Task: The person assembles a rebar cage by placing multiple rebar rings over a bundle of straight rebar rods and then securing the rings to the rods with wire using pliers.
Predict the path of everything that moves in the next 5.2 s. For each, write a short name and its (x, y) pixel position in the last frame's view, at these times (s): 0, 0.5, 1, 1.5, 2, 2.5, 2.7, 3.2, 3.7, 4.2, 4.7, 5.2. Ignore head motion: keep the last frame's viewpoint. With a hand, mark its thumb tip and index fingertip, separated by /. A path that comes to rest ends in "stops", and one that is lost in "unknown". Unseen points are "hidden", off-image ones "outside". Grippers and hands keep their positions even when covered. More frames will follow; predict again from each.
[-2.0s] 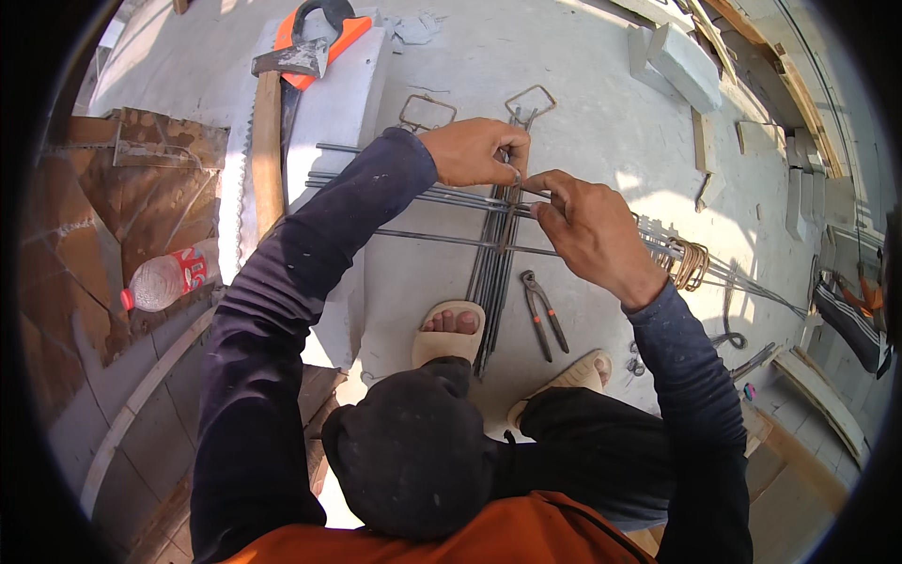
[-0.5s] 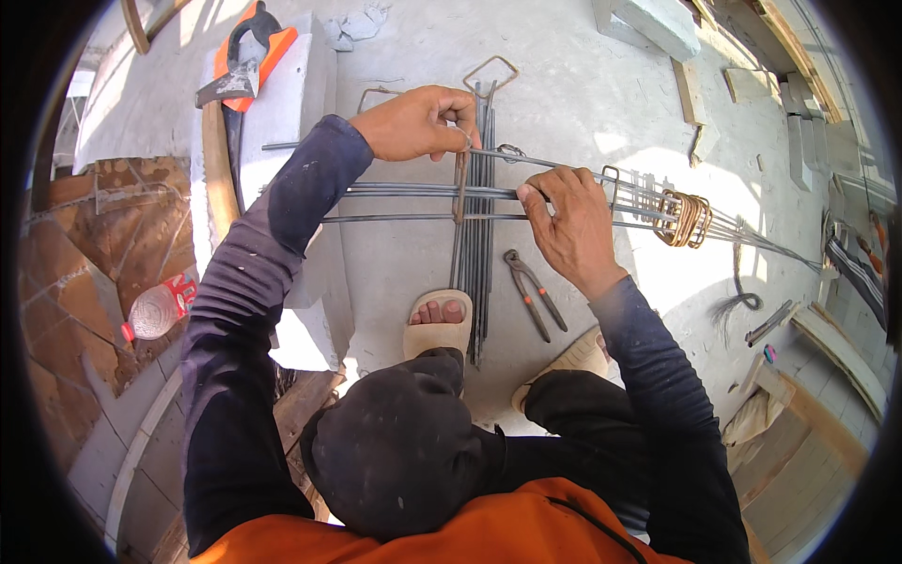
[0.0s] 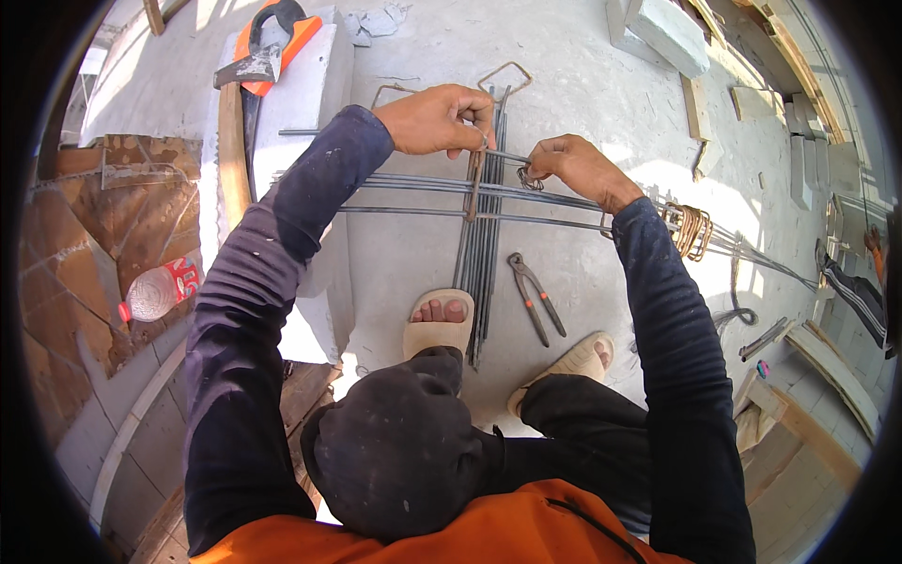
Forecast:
pliers with orange and black handles: (533, 295) (533, 295) (533, 295) (533, 295) (533, 295) (533, 295) (533, 295) (533, 295) (530, 296) (532, 290) (622, 240) (555, 98)
small coil of tie wire: (530, 176) (536, 167) (520, 185) (515, 147) (470, 100) (451, 109) (466, 101) (487, 122) (509, 146) stops
left hand: (483, 143)/(478, 142) (485, 142)/(476, 139) (486, 142)/(476, 141) (489, 146)/(486, 142) (487, 144)/(464, 136) (463, 131)/(456, 111) (466, 126)/(461, 105) (503, 124)/(503, 114) (483, 149)/(476, 142) (480, 135)/(483, 133) (449, 154)/(470, 142) (461, 154)/(478, 143)
right hand: (525, 172)/(535, 181) (532, 173)/(540, 162) (527, 181)/(521, 169) (516, 127)/(513, 150) (485, 88)/(493, 104) (484, 131)/(483, 144) (485, 125)/(488, 140) (471, 190)/(476, 154) (534, 307)/(540, 282) (533, 307)/(547, 285) (617, 265)/(610, 254) (580, 96)/(532, 67)

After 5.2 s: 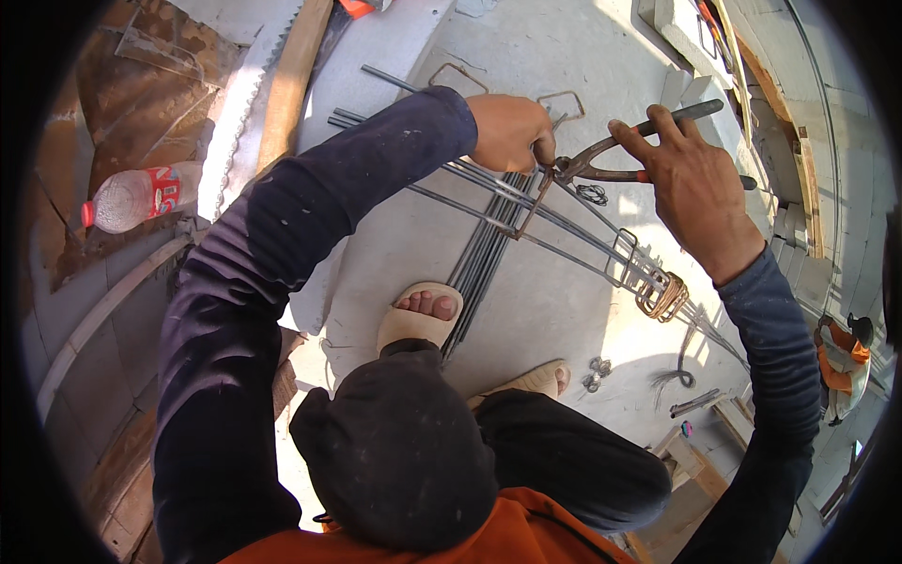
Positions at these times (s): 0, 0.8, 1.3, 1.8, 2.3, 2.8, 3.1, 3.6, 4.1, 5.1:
pliers with orange and black handles: (634, 158) (600, 185) (619, 186) (609, 210) (577, 180) (586, 178) (627, 213) (626, 224) (615, 201) (639, 163)
left hand: (523, 166)/(538, 161) (524, 171)/(536, 167) (524, 168)/(537, 162) (525, 175)/(545, 155) (529, 182)/(547, 160) (537, 190)/(554, 153) (537, 192)/(562, 153) (573, 215)/(615, 158) (586, 205)/(605, 165) (639, 200)/(638, 157)
right hand: (654, 166)/(628, 123) (608, 194)/(623, 185) (615, 197)/(650, 209) (602, 240)/(623, 239) (618, 198)/(610, 174) (614, 208)/(631, 208) (626, 190)/(618, 228) (632, 196)/(620, 233) (621, 223)/(653, 208) (650, 189)/(654, 169)

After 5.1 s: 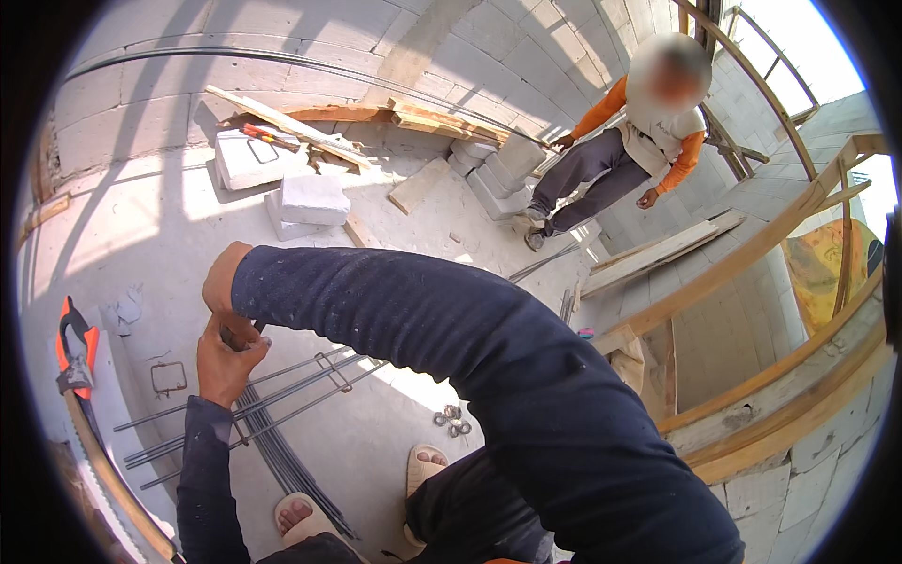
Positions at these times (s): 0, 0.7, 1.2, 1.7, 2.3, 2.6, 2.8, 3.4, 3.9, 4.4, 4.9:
pliers with orange and black handles: (240, 331) (226, 347) (260, 351) (322, 374) (309, 424) (315, 419) (319, 419) (316, 419) (351, 439) (352, 446) (352, 446)
small coil of tie wire: hidden (240, 385) (194, 408) (147, 432) (279, 328) hidden hidden hidden hidden (329, 343) (354, 296)
left hand: (265, 347)/(242, 324) (240, 397)/(220, 373) (266, 391)/(261, 384) (168, 411)/(166, 406) (282, 337)/(286, 326) (327, 373)/(338, 363) (333, 378)/(339, 376) (318, 382)/(326, 377) (319, 384)/(329, 376) (344, 304)/(326, 299) (325, 309)/(329, 311)
right hand: (256, 337)/(251, 321) (248, 312)/(250, 292) (289, 339)/(303, 317) (305, 371)/(299, 371) (286, 415)/(281, 426) (277, 420)/(271, 429) (279, 424)/(270, 428) (279, 423)/(270, 426) (335, 442)/(341, 457) (338, 348)/(335, 335) (354, 297)/(345, 292)

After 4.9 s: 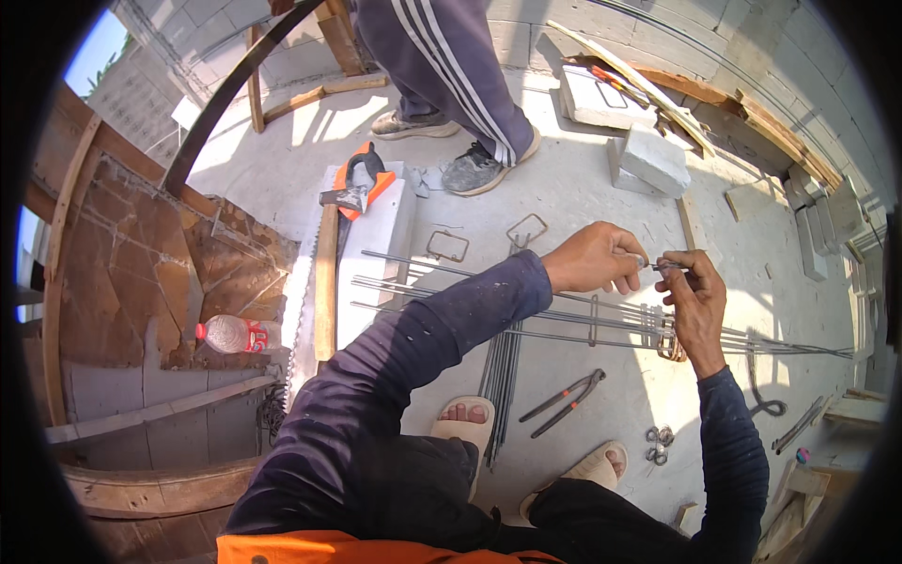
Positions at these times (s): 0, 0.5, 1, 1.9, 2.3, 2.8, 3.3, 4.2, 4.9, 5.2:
small coil of tie wire: (668, 268) (622, 334) (610, 377) (572, 407) (564, 385) (566, 381) (574, 337) (610, 341) (591, 349) (594, 349)
rectangular rebar ring: (593, 320) (593, 320) (619, 324) (588, 319) (585, 319) (592, 321) (598, 322) stops
left hand: (636, 264)/(637, 269) (610, 312)/(605, 302) (602, 317)/(609, 312) (579, 348)/(569, 339) (577, 347)/(564, 342) (578, 346)/(571, 337) (583, 345)/(578, 335) stops
right hand: (667, 269)/(661, 260) (627, 325)/(622, 308) (618, 334)/(603, 327) (575, 382)/(567, 386) (575, 354)/(564, 358) (576, 352)/(567, 353) (580, 357)/(571, 358) (598, 340)/(606, 335) (595, 360)/(592, 342) (590, 359)/(595, 340)

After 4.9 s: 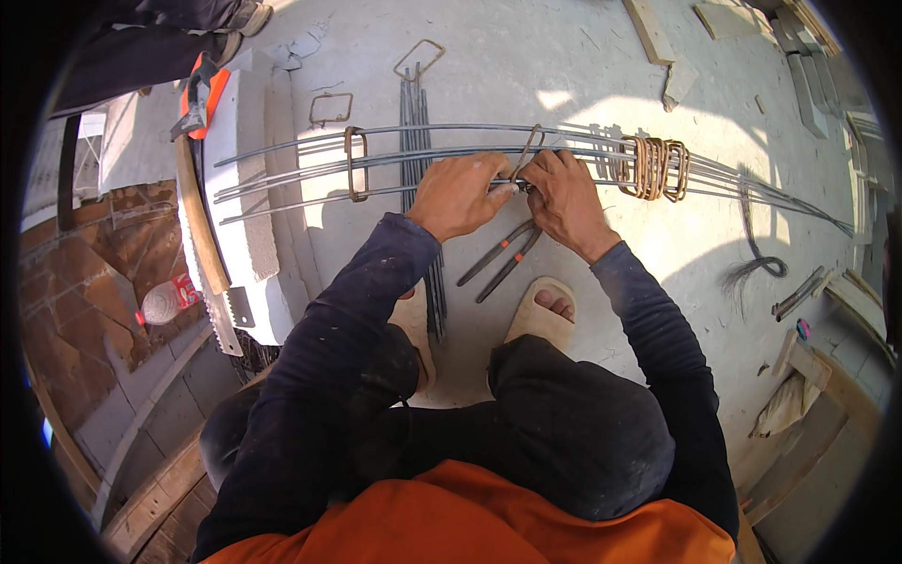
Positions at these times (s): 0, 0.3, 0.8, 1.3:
small coil of tie wire: (526, 185) (529, 186) (540, 220) (540, 205)
right hand: (534, 199)/(526, 176) (526, 198)/(528, 173) (524, 210)/(536, 186) (527, 209)/(522, 196)

